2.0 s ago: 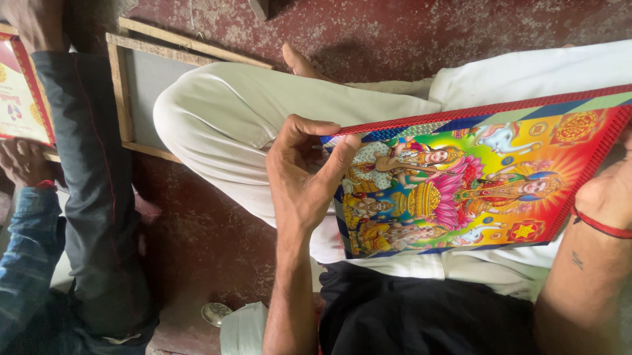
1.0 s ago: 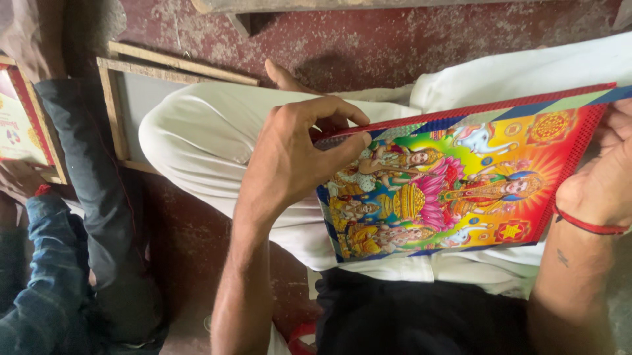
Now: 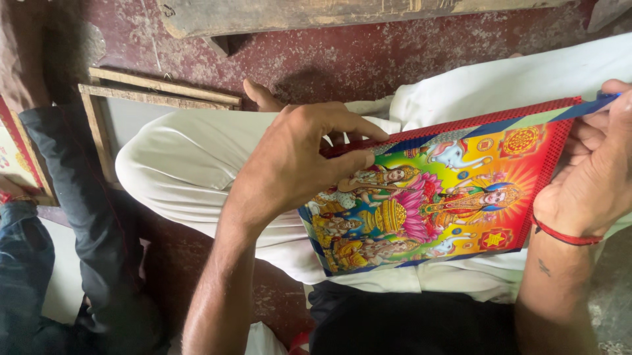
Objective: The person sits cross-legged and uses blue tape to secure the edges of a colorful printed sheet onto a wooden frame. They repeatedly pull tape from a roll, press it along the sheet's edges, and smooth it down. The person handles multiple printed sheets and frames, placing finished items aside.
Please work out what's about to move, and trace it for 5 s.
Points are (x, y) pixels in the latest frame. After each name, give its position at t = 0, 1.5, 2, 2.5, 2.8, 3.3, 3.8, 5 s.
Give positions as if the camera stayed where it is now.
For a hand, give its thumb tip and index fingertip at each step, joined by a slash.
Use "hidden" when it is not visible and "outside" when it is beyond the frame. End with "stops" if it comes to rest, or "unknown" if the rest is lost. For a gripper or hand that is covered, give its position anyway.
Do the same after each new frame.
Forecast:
colorful framed deity picture: (427, 193) (437, 197) (443, 184) (446, 183) (446, 180) (448, 181) (446, 183) (462, 188)
left hand: (369, 158)/(379, 135) (425, 147)/(429, 129) (425, 141)/(438, 115) (424, 144)/(444, 113) (425, 144)/(448, 115) (425, 145)/(448, 116) (422, 145)/(444, 116) (549, 120)/(534, 103)
right hand: (620, 119)/(596, 106) outside/(603, 117) outside/(610, 100) outside/(613, 100) outside/(619, 95) outside/(628, 97) outside/(622, 91) outside

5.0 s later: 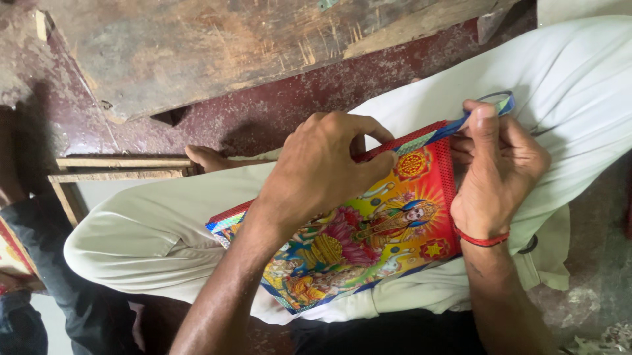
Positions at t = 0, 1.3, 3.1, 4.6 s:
colorful framed deity picture: (348, 223) (364, 238) (334, 216) (358, 226)
blue and green striped tape roll: (496, 105) (487, 110) (378, 72) (384, 80)
left hand: (391, 158)/(385, 142) (437, 153)/(475, 87) (371, 104)/(365, 83) (379, 104)/(375, 89)
right hand: (487, 106)/(469, 112) (486, 133)/(481, 122) unknown

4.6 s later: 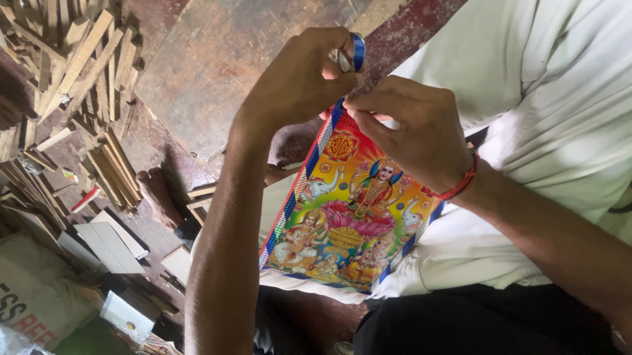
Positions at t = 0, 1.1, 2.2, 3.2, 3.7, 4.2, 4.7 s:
colorful framed deity picture: (354, 207) (354, 204) (349, 206) (372, 180) (365, 183) (361, 192) (352, 202)
blue and green striped tape roll: (351, 52) (324, 45) (255, 150) (259, 146) (255, 150) (249, 155) (222, 226)
left hand: (353, 79)/(346, 64) (339, 67)/(336, 60) (265, 165)/(275, 156) (267, 156)/(277, 156) (264, 161)/(273, 159) (260, 171)/(270, 164) (234, 240)/(241, 229)
right hand: (354, 110)/(353, 102) (362, 104)/(362, 96) (283, 168)/(282, 163) (256, 260)/(253, 261) (277, 237)/(273, 241) (343, 179)/(335, 175) (345, 190)/(341, 181)

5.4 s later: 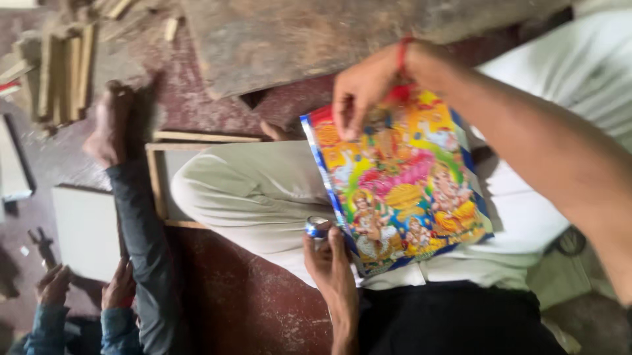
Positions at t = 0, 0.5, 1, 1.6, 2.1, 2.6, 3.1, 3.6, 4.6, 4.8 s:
colorful framed deity picture: (395, 182) (391, 157) (391, 157) (391, 157) (391, 157) (391, 157) (391, 157) (396, 158) (394, 153) (396, 152)
blue and green striped tape roll: (318, 228) (278, 177) (375, 133) (448, 100) (468, 88) (439, 92) (437, 80) (460, 24) (471, 21) (499, 20)
left hand: (334, 230)/(332, 223) (299, 183)/(292, 176) (386, 144)/(383, 139) (403, 145)/(390, 106) (406, 137)/(411, 114) (390, 118)/(395, 120) (389, 105)/(389, 110) (327, 91)/(321, 101) (309, 91)/(309, 98) (303, 104)/(302, 107)
right hand: (347, 152)/(339, 150) (339, 78)/(333, 72) (404, 25)/(410, 11) (444, 120)/(444, 91) (477, 95)/(472, 83) (433, 108)/(440, 80) (434, 72)/(444, 56) (459, 24)/(464, 3) (466, 27)/(460, 14) (490, 24)/(490, 7)

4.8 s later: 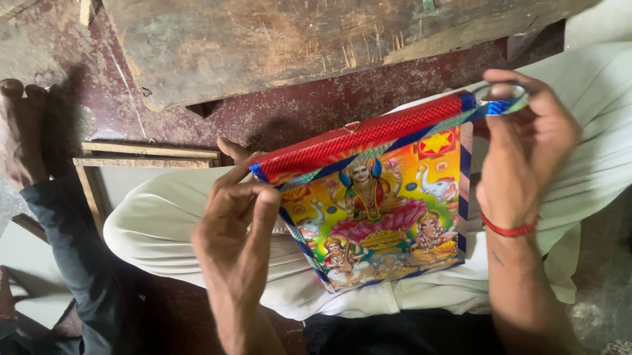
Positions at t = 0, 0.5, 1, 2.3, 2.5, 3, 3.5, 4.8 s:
colorful framed deity picture: (373, 197) (374, 211) (375, 214) (378, 214) (377, 214) (403, 204) stops
blue and green striped tape roll: (501, 99) (535, 128) (532, 133) (525, 130) (522, 128) hidden hidden hidden
left hand: (270, 194)/(269, 189) (254, 224)/(253, 214) (253, 232)/(251, 225) (251, 233)/(250, 226) (253, 229)/(252, 221) (246, 228)/(252, 219) (249, 230)/(254, 227) (249, 220)/(250, 219)
right hand: (489, 99)/(492, 83) (536, 116)/(560, 117) (538, 125)/(558, 122) (536, 124)/(548, 119) (537, 121)/(547, 116) (513, 122)/(496, 116) (516, 122)/(497, 117) (528, 113)/(502, 105)

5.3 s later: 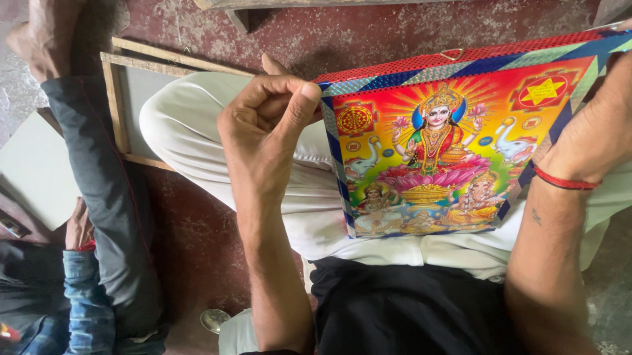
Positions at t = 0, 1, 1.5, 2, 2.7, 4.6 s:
colorful framed deity picture: (441, 150) (439, 150) (440, 151) (436, 161) (436, 160) (454, 168)
blue and green striped tape roll: hidden hidden hidden hidden (589, 43) (568, 25)
left hand: (309, 87)/(307, 87) (313, 89)/(319, 74) (327, 104)/(324, 81) (363, 81)/(326, 79) (478, 73)/(453, 68) (548, 41)/(545, 20)
right hand: (631, 52)/(601, 45) (625, 52)/(591, 36) (613, 49)/(591, 34) unknown

